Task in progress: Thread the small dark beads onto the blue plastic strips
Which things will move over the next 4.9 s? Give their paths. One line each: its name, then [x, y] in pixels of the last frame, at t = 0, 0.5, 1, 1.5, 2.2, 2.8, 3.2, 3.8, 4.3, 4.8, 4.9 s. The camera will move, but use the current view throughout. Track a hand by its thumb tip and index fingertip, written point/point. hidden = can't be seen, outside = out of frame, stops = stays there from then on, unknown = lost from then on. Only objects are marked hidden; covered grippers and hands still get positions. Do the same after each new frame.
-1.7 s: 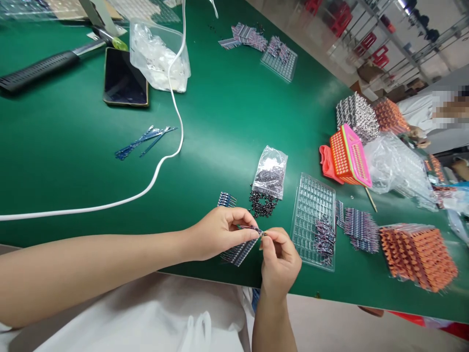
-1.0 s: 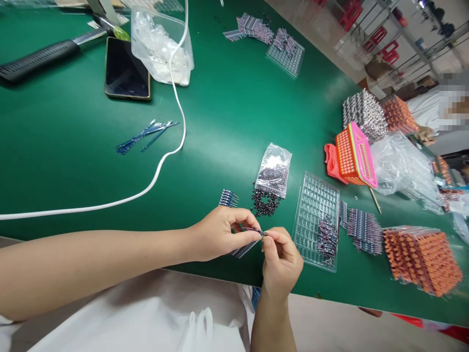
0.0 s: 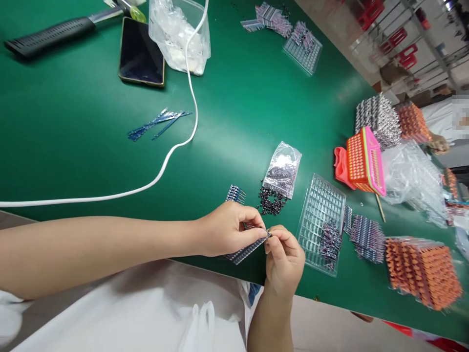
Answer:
comb-like sheet of blue plastic strips: [244, 251] [243, 250] [239, 257] [236, 258] [237, 258] [243, 249] [244, 251] [243, 259] [243, 268] [247, 237] [247, 235]
single blue strip with dark bead: hidden hidden hidden hidden hidden hidden [264, 239] [264, 248] [263, 252] [337, 264] [335, 265]
left hand: [265, 234]/[261, 239] [262, 235]/[258, 243] [261, 241]/[257, 250] [259, 242]/[254, 252] [261, 240]/[257, 250] [265, 235]/[261, 237] [263, 239]/[255, 245] [260, 248]/[254, 253] [259, 256]/[254, 261] [268, 224]/[260, 225] [268, 220]/[259, 222]
right hand: [270, 237]/[270, 236] [268, 238]/[266, 239] [266, 243]/[265, 243] [261, 244]/[263, 244] [264, 241]/[265, 242] [267, 235]/[268, 237] [265, 240]/[266, 240] [265, 248]/[265, 250] [265, 251]/[262, 252] [339, 268]/[338, 269] [338, 268]/[337, 268]

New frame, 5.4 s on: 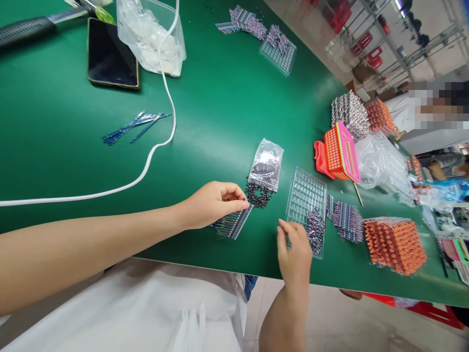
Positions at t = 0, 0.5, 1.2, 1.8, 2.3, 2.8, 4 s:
left hand: [252, 204]/[244, 208] [250, 202]/[244, 206] [250, 203]/[244, 207] [250, 203]/[243, 207] [250, 204]/[244, 207] [250, 204]/[244, 206] [251, 214]/[247, 218]
right hand: [283, 230]/[279, 221] [267, 220]/[260, 208] [264, 226]/[259, 218] [262, 226]/[259, 218] [263, 227]/[258, 215] [260, 229]/[255, 218] [261, 221]/[256, 224]

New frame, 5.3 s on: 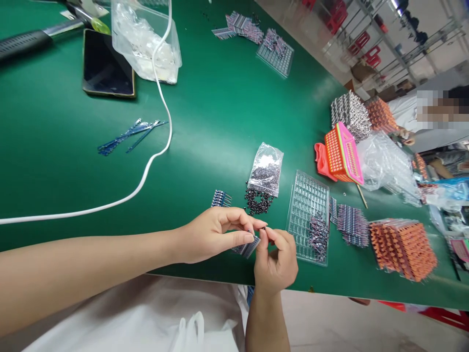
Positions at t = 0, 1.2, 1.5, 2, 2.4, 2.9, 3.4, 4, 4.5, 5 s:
small dark bead: [265, 228] [266, 228] [262, 226] [261, 227] [260, 229] [260, 232] stops

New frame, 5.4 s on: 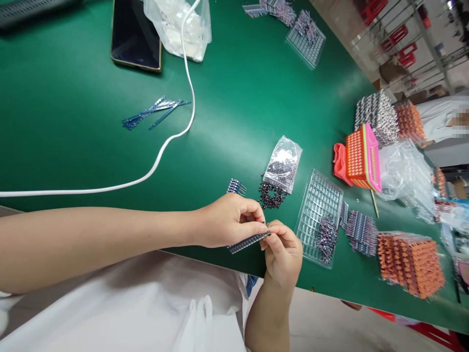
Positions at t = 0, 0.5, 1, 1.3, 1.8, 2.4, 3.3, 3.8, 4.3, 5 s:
comb-like sheet of blue plastic strips: [247, 242] [244, 244] [240, 247] [240, 246] [240, 245] [241, 245] [248, 238] [249, 249] [242, 251] [247, 237]
single blue strip with dark bead: hidden hidden hidden hidden hidden hidden [264, 229] [265, 245] [262, 245] [333, 257]
small dark bead: [269, 233] [269, 233] [265, 238] [264, 238] [262, 239] [263, 238] hidden hidden hidden hidden
left hand: [268, 229]/[260, 234] [267, 231]/[260, 235] [263, 234]/[256, 239] [263, 234]/[255, 239] [260, 235]/[253, 241] [263, 233]/[255, 238] [266, 232]/[261, 235] [261, 242]/[253, 250] [258, 245]/[250, 249] [267, 231]/[258, 233]
right hand: [269, 234]/[267, 232] [268, 234]/[267, 234] [264, 237]/[262, 236] [263, 237]/[262, 236] [261, 237]/[259, 237] [263, 235]/[263, 234] [269, 231]/[266, 231] [268, 247]/[266, 246] [266, 246]/[261, 246] [337, 262]/[334, 261]

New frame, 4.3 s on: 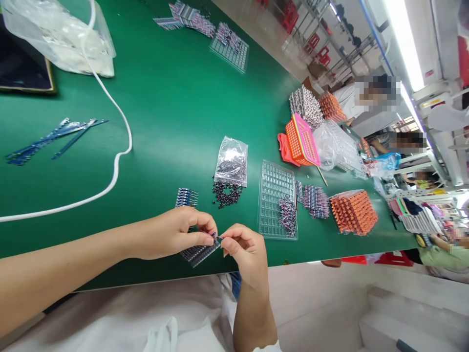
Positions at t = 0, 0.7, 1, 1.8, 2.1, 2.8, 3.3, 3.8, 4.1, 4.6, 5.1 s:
comb-like sheet of blue plastic strips: [199, 252] [201, 237] [200, 231] [191, 220] [193, 221] [191, 221] [192, 221] [191, 220] [191, 222] [204, 233] [207, 232]
single blue strip with dark bead: [219, 240] [295, 229] [295, 227] hidden hidden hidden hidden hidden hidden hidden hidden
small dark bead: hidden hidden hidden hidden hidden hidden [222, 207] [222, 208] [226, 214] [225, 218] [226, 218]
left hand: [214, 241]/[210, 248] [219, 225]/[214, 230] [217, 216]/[213, 220] [211, 198]/[205, 203] [211, 199]/[205, 204] [210, 199]/[204, 203] [210, 198]/[205, 203] [211, 198]/[205, 204] [210, 200]/[205, 205] [218, 220]/[215, 220] [217, 223]/[215, 226]
right hand: [221, 239]/[220, 241] [298, 231]/[297, 232] [296, 232]/[297, 228] [234, 219]/[223, 212] [236, 219]/[227, 214] [225, 213]/[221, 212] [227, 213]/[221, 209] [227, 215]/[221, 209] [229, 216]/[225, 215] [229, 220]/[227, 221] [227, 223]/[227, 221]

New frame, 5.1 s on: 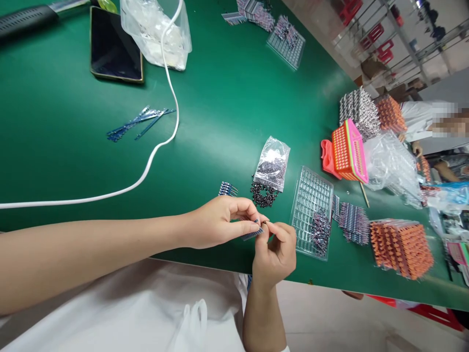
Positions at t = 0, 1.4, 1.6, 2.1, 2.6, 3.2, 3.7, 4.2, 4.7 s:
comb-like sheet of blue plastic strips: [250, 235] [249, 234] [251, 233] [245, 231] [243, 235] [244, 236] [245, 236] [240, 240] [238, 241]

